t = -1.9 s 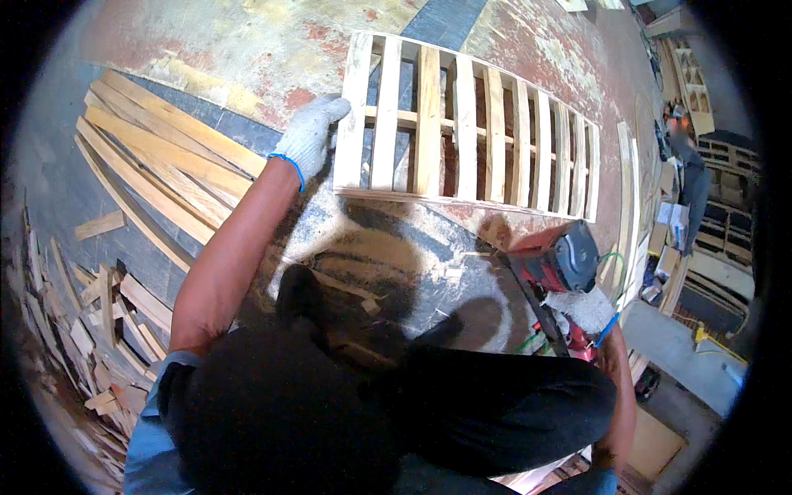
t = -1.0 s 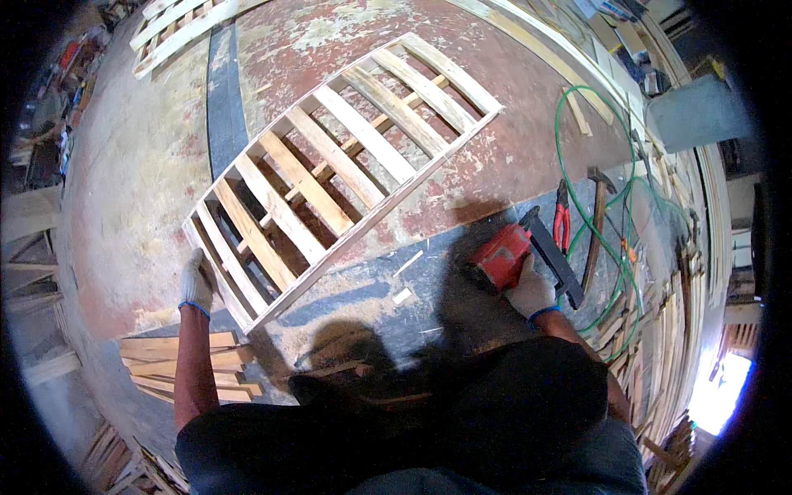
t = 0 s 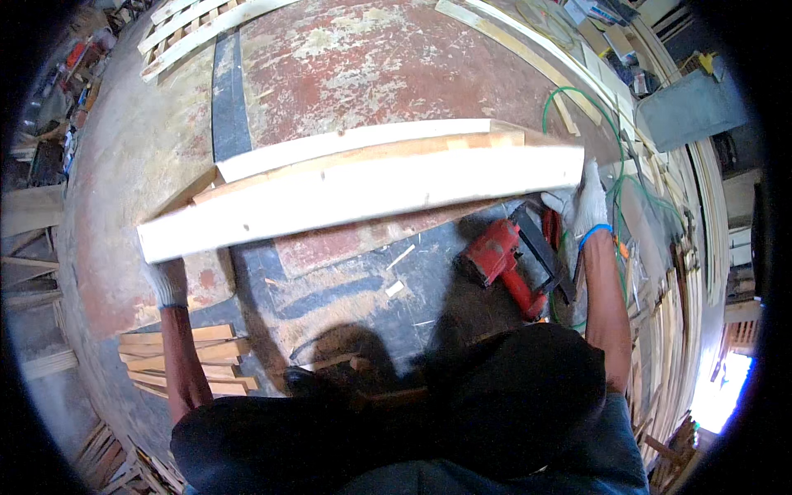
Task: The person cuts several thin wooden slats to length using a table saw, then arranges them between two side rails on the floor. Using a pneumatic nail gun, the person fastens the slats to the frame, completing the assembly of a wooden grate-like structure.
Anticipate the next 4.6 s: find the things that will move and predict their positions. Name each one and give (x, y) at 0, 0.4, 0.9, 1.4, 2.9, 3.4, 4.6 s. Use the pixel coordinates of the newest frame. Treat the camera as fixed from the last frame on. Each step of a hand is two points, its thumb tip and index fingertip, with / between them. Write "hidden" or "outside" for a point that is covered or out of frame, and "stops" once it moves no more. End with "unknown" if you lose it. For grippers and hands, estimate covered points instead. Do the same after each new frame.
slatted wooden frame: (365, 183) (356, 215) (351, 218) (295, 185) stops
long wooden slat: (175, 356) (175, 356) (175, 356) (175, 356) (254, 262) (267, 247) (328, 227)
left hand: (164, 237)/(161, 223) (181, 275)/(199, 272) (205, 281)/(202, 278) (177, 278)/(173, 274) (322, 259)/(311, 243) (323, 238)/(316, 226) (355, 238)/(338, 204)
right hand: (594, 162)/(564, 166) (553, 188)/(539, 191) (535, 201)/(536, 197) (454, 166)/(457, 161) (463, 175)/(469, 180) (430, 178)/(437, 180) (372, 204)/(375, 205)

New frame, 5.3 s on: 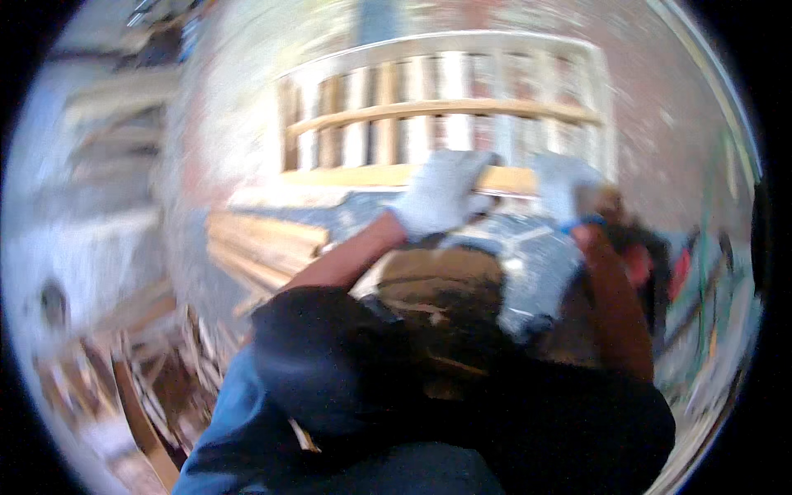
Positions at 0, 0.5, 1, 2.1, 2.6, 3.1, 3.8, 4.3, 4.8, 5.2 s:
long wooden slat: (427, 177) (416, 160) (403, 159) (434, 188) stops
long wooden slat: (247, 240) (247, 240) (247, 242) (392, 113) (404, 69) (407, 66) (429, 52) (431, 54) (512, 102) (462, 166)
left hand: (494, 200)/(489, 164) (279, 276)/(270, 260) (291, 251)/(283, 227) (431, 130)/(433, 84) (440, 85)/(445, 52) (423, 73)/(434, 42) (408, 59)/(422, 30) (411, 57)/(426, 32) (438, 111)/(474, 72) (416, 184)/(426, 142)
right hand: (535, 177)/(540, 171) (549, 145)/(552, 148) (511, 154)/(519, 141) (625, 114)/(609, 114) (599, 87)/(589, 91) (576, 93)/(581, 86) (564, 113)/(581, 102) (569, 112)/(578, 107) (571, 142)/(595, 116) (497, 173)/(519, 160)

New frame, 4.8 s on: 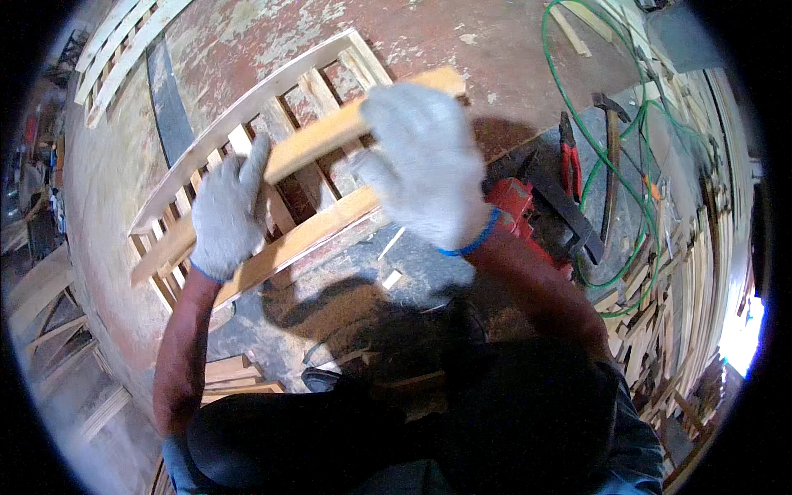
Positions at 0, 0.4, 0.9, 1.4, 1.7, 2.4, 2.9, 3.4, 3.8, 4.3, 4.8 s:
slatted wooden frame: (266, 167) (266, 167) (266, 167) (266, 167) (266, 167) (266, 167) (266, 167) (266, 167) (247, 153) (251, 144) (251, 144)
long wooden slat: (304, 235) (304, 235) (304, 235) (304, 243) (304, 249) (303, 270) (275, 320) (275, 320) (275, 320) (323, 282) (300, 312)
long wooden slat: (291, 153) (301, 224) (310, 226) (316, 229) (315, 232) (302, 258) (279, 278) (280, 276) (260, 239) (334, 287) (320, 304)
left hand: (254, 189)/(261, 136) (279, 258)/(265, 218) (300, 254)/(281, 223) (300, 259)/(287, 225) (304, 261)/(287, 224) (310, 276)/(291, 239) (323, 266)/(317, 251) (299, 268)/(290, 243) (265, 239)/(255, 205) (326, 303)/(311, 273) (332, 306)/(315, 289)
right hand: (360, 157)/(370, 112) (334, 212)/(350, 186) (346, 209)/(360, 181) (348, 202)/(365, 190) (352, 208)/(372, 194) (383, 235)/(378, 205) (405, 223)/(397, 209) (396, 218)/(379, 191) (352, 179)/(349, 158) (395, 263)/(397, 243) (410, 264)/(396, 242)

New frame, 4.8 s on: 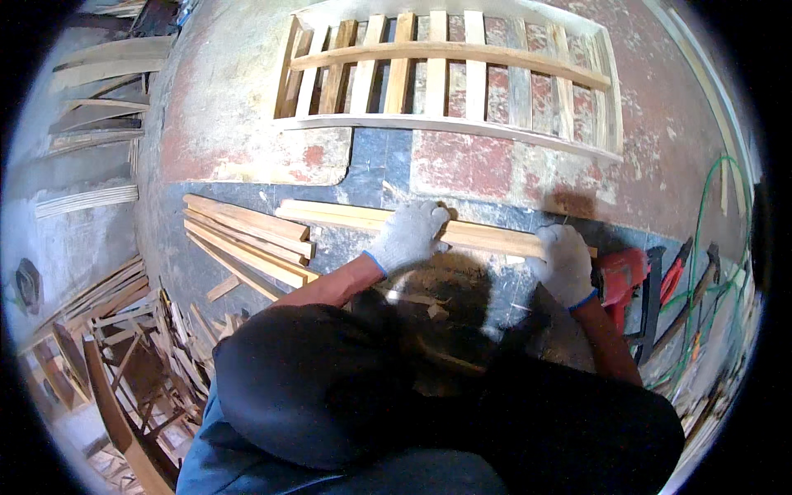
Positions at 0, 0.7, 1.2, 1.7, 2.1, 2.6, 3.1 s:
long wooden slat: (441, 226) (498, 166) (502, 168) (499, 170) (496, 169) (500, 171) (449, 163)
long wooden slat: (433, 235) (467, 170) (469, 171) (467, 172) (465, 170) (469, 172) (446, 176)
left hand: (443, 244)/(438, 218) (433, 173)/(442, 134) (429, 171)/(433, 131) (431, 172)/(432, 132) (431, 171)/(431, 131) (432, 173)/(433, 132) (454, 188)/(450, 162)
right hand: (533, 257)/(538, 231) (597, 211)/(598, 198) (597, 214)/(593, 200) (594, 215)/(590, 200) (592, 215)/(589, 198) (591, 218)/(590, 201) (569, 210)/(582, 187)

